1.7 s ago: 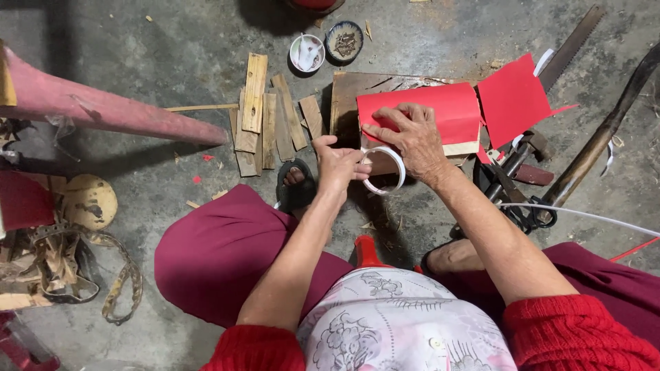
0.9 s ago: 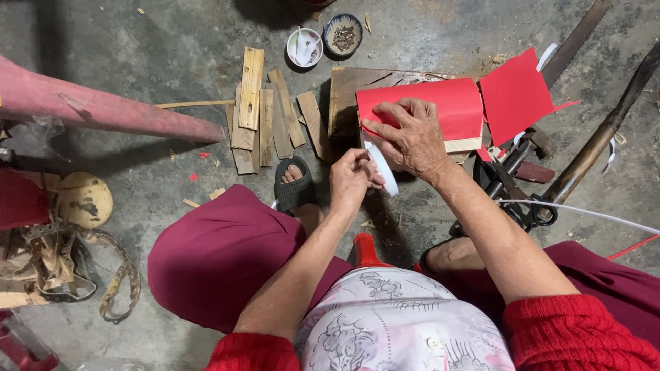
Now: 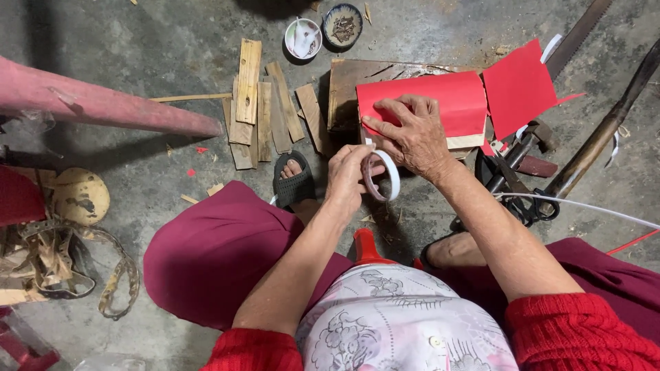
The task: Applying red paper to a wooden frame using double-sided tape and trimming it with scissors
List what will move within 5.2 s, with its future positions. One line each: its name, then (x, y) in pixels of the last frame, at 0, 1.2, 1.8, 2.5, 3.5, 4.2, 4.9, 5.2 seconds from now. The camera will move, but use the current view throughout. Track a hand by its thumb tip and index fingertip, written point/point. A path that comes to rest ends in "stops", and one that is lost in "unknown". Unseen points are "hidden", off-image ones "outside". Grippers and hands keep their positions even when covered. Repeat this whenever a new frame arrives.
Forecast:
white double-sided tape roll: (382, 175) (382, 169) (378, 162) (380, 164) (384, 168) (389, 156) (385, 162) (385, 163)
large dark-handled scissors: (520, 190) (520, 190) (520, 190) (524, 184) (546, 167) (469, 150) (443, 152) (424, 150)
left hand: (373, 144)/(370, 151) (373, 136)/(372, 136) (367, 131)/(365, 132) (366, 131)/(369, 133) (369, 136)/(370, 137) (366, 136)/(367, 137) (366, 140)/(371, 140) (368, 139)/(370, 146)
right hand: (373, 136)/(366, 121) (378, 127)/(368, 108) (515, 168)/(516, 166) (524, 206)/(542, 196) (515, 190)/(480, 167) (484, 176)/(458, 160) (449, 168)/(448, 166) (428, 164)/(424, 156)

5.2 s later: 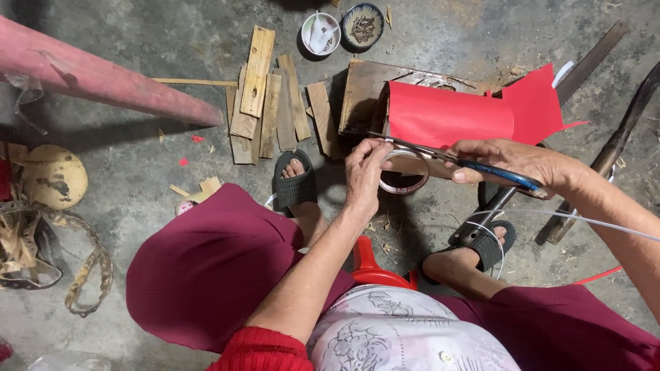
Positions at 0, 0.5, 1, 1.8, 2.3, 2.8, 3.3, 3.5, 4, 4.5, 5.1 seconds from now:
white double-sided tape roll: (403, 171) (402, 172) (402, 178) (406, 173) (395, 186) (403, 184) (398, 189) (397, 190) (419, 217) (534, 200) (522, 185)
large dark-handled scissors: (462, 163) (456, 160) (483, 165) (525, 212) stops
left hand: (388, 144)/(389, 152) (388, 146)/(388, 151) (391, 150)/(390, 154) (382, 148)/(386, 153) (378, 154)/(380, 154) (383, 161)/(386, 155) (377, 158)/(386, 163) (376, 158)/(387, 164) (380, 148)/(364, 124) (382, 148)/(372, 124) (380, 127)/(387, 120)
right hand: (455, 177)/(445, 168) (450, 173)/(442, 174) (476, 187)/(460, 161) (495, 258)/(504, 253) (401, 178)/(404, 174) (399, 183)/(410, 181) (395, 192)/(406, 189) (393, 194)/(403, 192) (414, 227)/(424, 226) (523, 211)/(530, 208) (435, 274)/(467, 285)

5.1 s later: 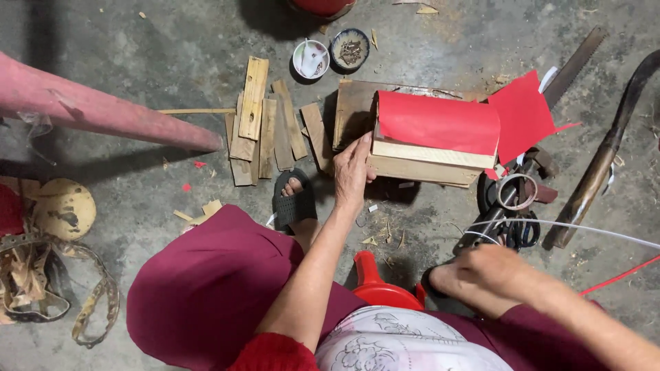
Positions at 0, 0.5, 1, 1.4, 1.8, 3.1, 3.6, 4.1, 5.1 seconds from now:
left hand: (365, 139)/(373, 133) (372, 135)/(376, 126) stops
right hand: (433, 282)/(466, 290) (396, 147)/(393, 145) (401, 123)/(398, 121) (398, 123)/(397, 123) (398, 124)/(392, 123) (386, 132)/(388, 131) (387, 131)/(388, 130) (385, 130)/(386, 129) (387, 126)/(386, 127)

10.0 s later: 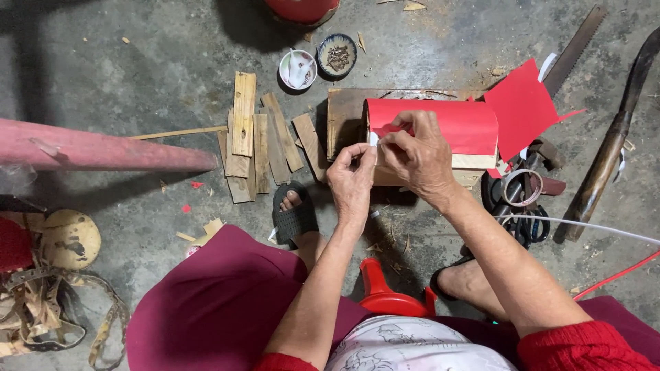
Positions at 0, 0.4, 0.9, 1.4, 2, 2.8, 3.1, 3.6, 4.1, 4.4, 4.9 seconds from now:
small white tape backing strip: (373, 138) (373, 138) (373, 138) (373, 138) (373, 138) (372, 137) (372, 136) (378, 136) (378, 122) (383, 122) (392, 122)
right hand: (389, 142)/(389, 143) (381, 146)/(381, 146) (380, 143)/(382, 145) (380, 144)/(384, 144) (380, 144)/(384, 141) (373, 145)/(377, 140) (378, 141)/(381, 139) (386, 131)/(389, 132) (388, 120)/(391, 120) (380, 105)/(384, 108) (398, 118)/(399, 119)

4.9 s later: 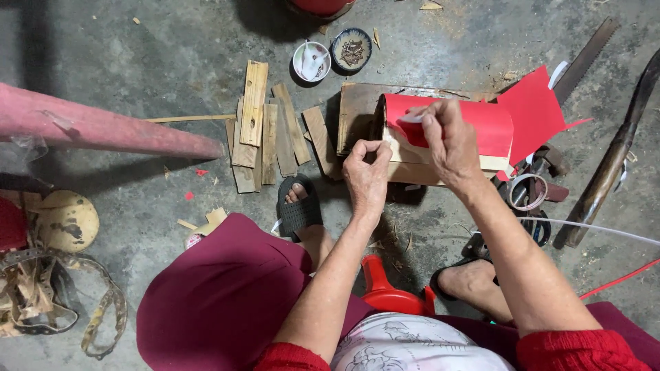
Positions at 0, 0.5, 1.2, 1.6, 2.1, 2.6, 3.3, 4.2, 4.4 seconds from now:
wooden drum frame with red paper: (447, 140) (448, 142) (445, 143) (448, 145) (445, 145) (433, 148) (431, 199) (440, 145) (441, 138)
small white tape backing strip: (411, 118) (401, 139) (402, 220) (424, 215) stops
left hand: (386, 146)/(386, 146) (388, 150)/(383, 150) (394, 136)/(386, 134) (391, 139)/(382, 134) (435, 152)/(442, 121) (378, 154)/(373, 153) (376, 150)/(386, 151) (348, 132)/(336, 129) (416, 112)/(367, 81)
right hand: (419, 115)/(420, 116) (411, 136)/(412, 141) (416, 245)/(413, 241) (463, 142)/(484, 111) (446, 147)/(471, 111) (489, 152)/(478, 156) (399, 264)/(410, 205) (468, 141)/(493, 105) (457, 137)/(489, 95)

